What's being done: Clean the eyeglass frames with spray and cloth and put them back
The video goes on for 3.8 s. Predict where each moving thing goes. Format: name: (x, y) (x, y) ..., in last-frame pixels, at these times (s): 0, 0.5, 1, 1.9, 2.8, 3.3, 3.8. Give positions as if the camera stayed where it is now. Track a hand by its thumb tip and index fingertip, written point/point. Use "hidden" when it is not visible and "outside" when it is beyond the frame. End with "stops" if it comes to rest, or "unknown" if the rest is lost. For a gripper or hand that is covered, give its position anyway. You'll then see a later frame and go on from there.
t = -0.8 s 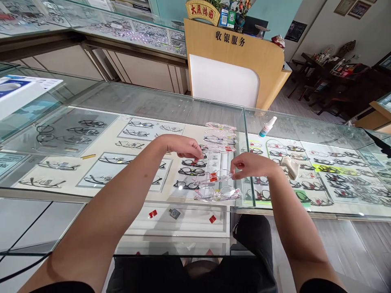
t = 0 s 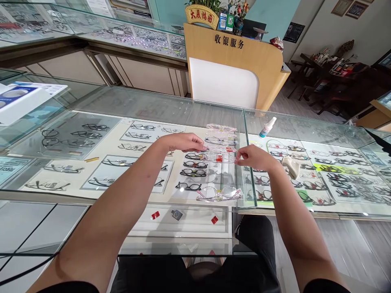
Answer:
clear pink eyeglass frames: (219, 194) (219, 194) (217, 176) (223, 169) stops
left hand: (207, 154)/(193, 150) (208, 154)/(194, 149) (208, 154)/(196, 151) (210, 142)/(197, 143) (184, 230)/(181, 235) (190, 192)/(192, 187) (197, 195)/(197, 186)
right hand: (236, 163)/(240, 164) (231, 173)/(237, 169) (219, 179)/(222, 181) (240, 144)/(234, 142) (254, 172)/(249, 170) (255, 177)/(254, 174) (255, 176)/(254, 173)

